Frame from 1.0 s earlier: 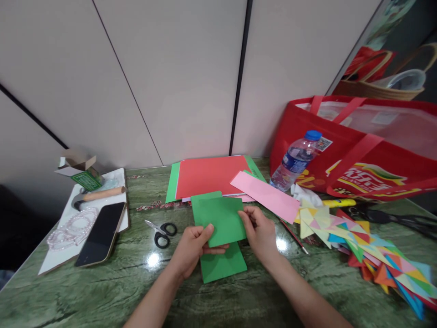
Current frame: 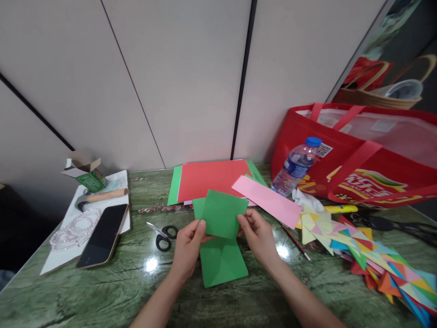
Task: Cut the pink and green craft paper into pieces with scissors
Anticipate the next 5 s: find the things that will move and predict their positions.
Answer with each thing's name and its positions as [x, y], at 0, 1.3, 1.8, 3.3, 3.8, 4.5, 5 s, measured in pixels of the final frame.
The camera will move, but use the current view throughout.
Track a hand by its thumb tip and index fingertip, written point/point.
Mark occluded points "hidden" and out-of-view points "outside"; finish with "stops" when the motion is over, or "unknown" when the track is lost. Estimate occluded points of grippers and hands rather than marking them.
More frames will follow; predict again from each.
small green paper square: [223, 215] [227, 249] [230, 251] [153, 250] stops
long green paper sheet: hidden hidden hidden hidden [215, 219] [221, 213] [205, 230]
stack of green-topped paper strips: [221, 248] [221, 248] [221, 248] [213, 217] [212, 204] stops
left hand: [207, 223]/[207, 236] [214, 237]/[217, 246] [204, 234]/[209, 243] [197, 227]/[199, 212] [198, 229]/[200, 217] [185, 207]/[191, 212] [190, 208]/[210, 214]
right hand: [240, 217]/[240, 221] [241, 218]/[238, 212] [232, 225]/[233, 225] [225, 254]/[210, 235] [222, 253]/[212, 246] [232, 228]/[225, 224] [220, 245]/[216, 245]

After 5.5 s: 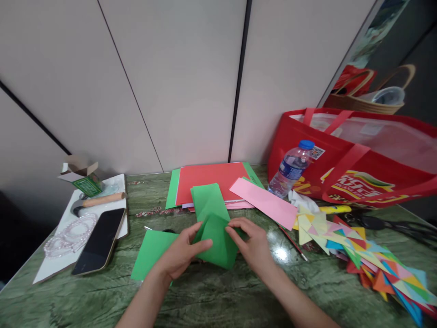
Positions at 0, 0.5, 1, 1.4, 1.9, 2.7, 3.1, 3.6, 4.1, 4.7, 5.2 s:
left hand: [214, 242]/[217, 224] [209, 229]/[210, 231] [209, 230]/[209, 222] [209, 229]/[208, 217] [208, 229]/[208, 219] [208, 229]/[207, 222] [206, 227]/[204, 221] stops
right hand: [229, 228]/[227, 230] [224, 233]/[221, 230] [224, 233]/[222, 230] [225, 233]/[222, 230] [225, 232]/[223, 229] [225, 233]/[226, 226] [228, 229]/[231, 221] [228, 229]/[231, 224] stops

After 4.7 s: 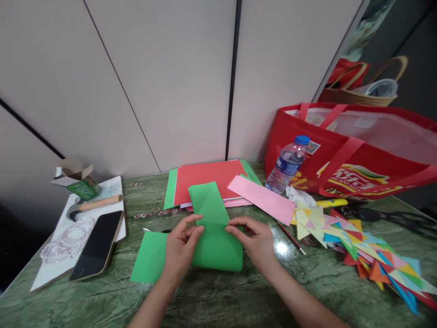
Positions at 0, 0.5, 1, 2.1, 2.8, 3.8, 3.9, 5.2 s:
long green paper sheet: [217, 246] [217, 246] [216, 246] [214, 236] [211, 236] [211, 236] [210, 237] [218, 223]
left hand: [203, 227]/[202, 219] [203, 228]/[201, 222] [204, 228]/[204, 227] [201, 227]/[199, 211] [201, 226]/[199, 228] [189, 218]/[187, 225] [187, 218]/[185, 227] [212, 231]/[202, 241]
right hand: [226, 227]/[227, 226] [226, 227]/[228, 226] [225, 228]/[223, 226] [227, 224]/[230, 229] [226, 225]/[229, 230] [226, 225]/[229, 231] [225, 226]/[229, 232] [233, 216]/[235, 220]

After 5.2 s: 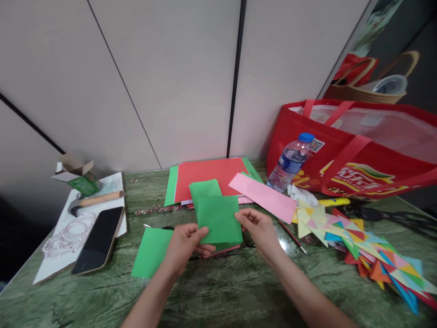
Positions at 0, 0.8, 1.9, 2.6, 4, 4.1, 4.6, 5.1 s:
long green paper sheet: [219, 220] [216, 223] [225, 279] [220, 243] [214, 224] stops
left hand: [213, 228]/[203, 238] [206, 224]/[202, 240] [222, 257]/[201, 267] [208, 232]/[200, 249] [197, 217]/[199, 225] [195, 217]/[198, 225] [193, 215]/[196, 213] [194, 216]/[193, 209]
right hand: [235, 214]/[236, 217] [232, 216]/[234, 221] [219, 252]/[213, 255] [236, 218]/[233, 218] [231, 224]/[231, 214] stops

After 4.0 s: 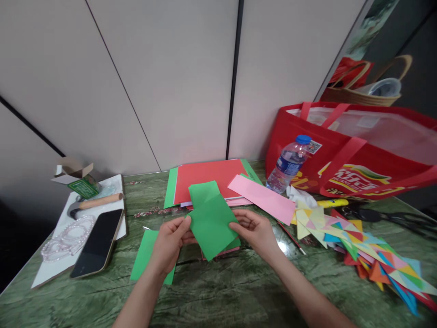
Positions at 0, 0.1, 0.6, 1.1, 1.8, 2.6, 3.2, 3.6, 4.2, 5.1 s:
long green paper sheet: [213, 226] [212, 226] [211, 224] [211, 224] [207, 223] [207, 224] [205, 222] [206, 221] [210, 220] [221, 294]
left hand: [196, 219]/[198, 227] [194, 219]/[197, 227] [192, 217]/[195, 215] [193, 218]/[193, 211] [205, 226]/[204, 227] [211, 232]/[208, 226] [211, 233]/[209, 232] [212, 234]/[212, 234] [209, 229]/[208, 234] [215, 285]/[220, 299]
right hand: [230, 226]/[230, 216] [229, 226]/[230, 216] [231, 225]/[230, 215] [230, 224]/[231, 216] [230, 223]/[230, 216] [229, 223]/[230, 224] [228, 226]/[229, 223] [227, 226]/[229, 224] [223, 229]/[229, 234] [216, 270]/[215, 274]

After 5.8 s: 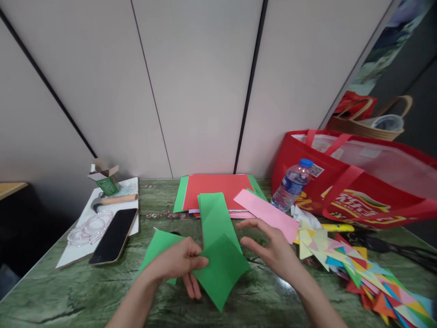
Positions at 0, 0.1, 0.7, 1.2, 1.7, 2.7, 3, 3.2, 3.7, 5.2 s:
long green paper sheet: [222, 271] [222, 271] [184, 215] [134, 199] [181, 217] [199, 222] [199, 224] [205, 229] [215, 232] [185, 208]
small black-handled scissors: [168, 231] [168, 231] [168, 236] [169, 239] [188, 236] [244, 226] [244, 228] [247, 227] [248, 225] [233, 241]
left hand: [216, 265]/[201, 278] [214, 263]/[204, 283] [178, 213]/[181, 214] [132, 199]/[132, 200] [172, 214]/[176, 207] [194, 221]/[195, 221] [193, 219]/[195, 217] [200, 224]/[200, 229] [207, 230]/[200, 203] [187, 229]/[183, 208]
right hand: [244, 239]/[241, 229] [235, 250]/[233, 235] [229, 217]/[214, 227] [174, 243]/[173, 241] [174, 226]/[172, 211] [227, 226]/[233, 219] [227, 230]/[232, 220] [230, 226]/[233, 217] [232, 224]/[237, 217] [220, 252]/[220, 239]

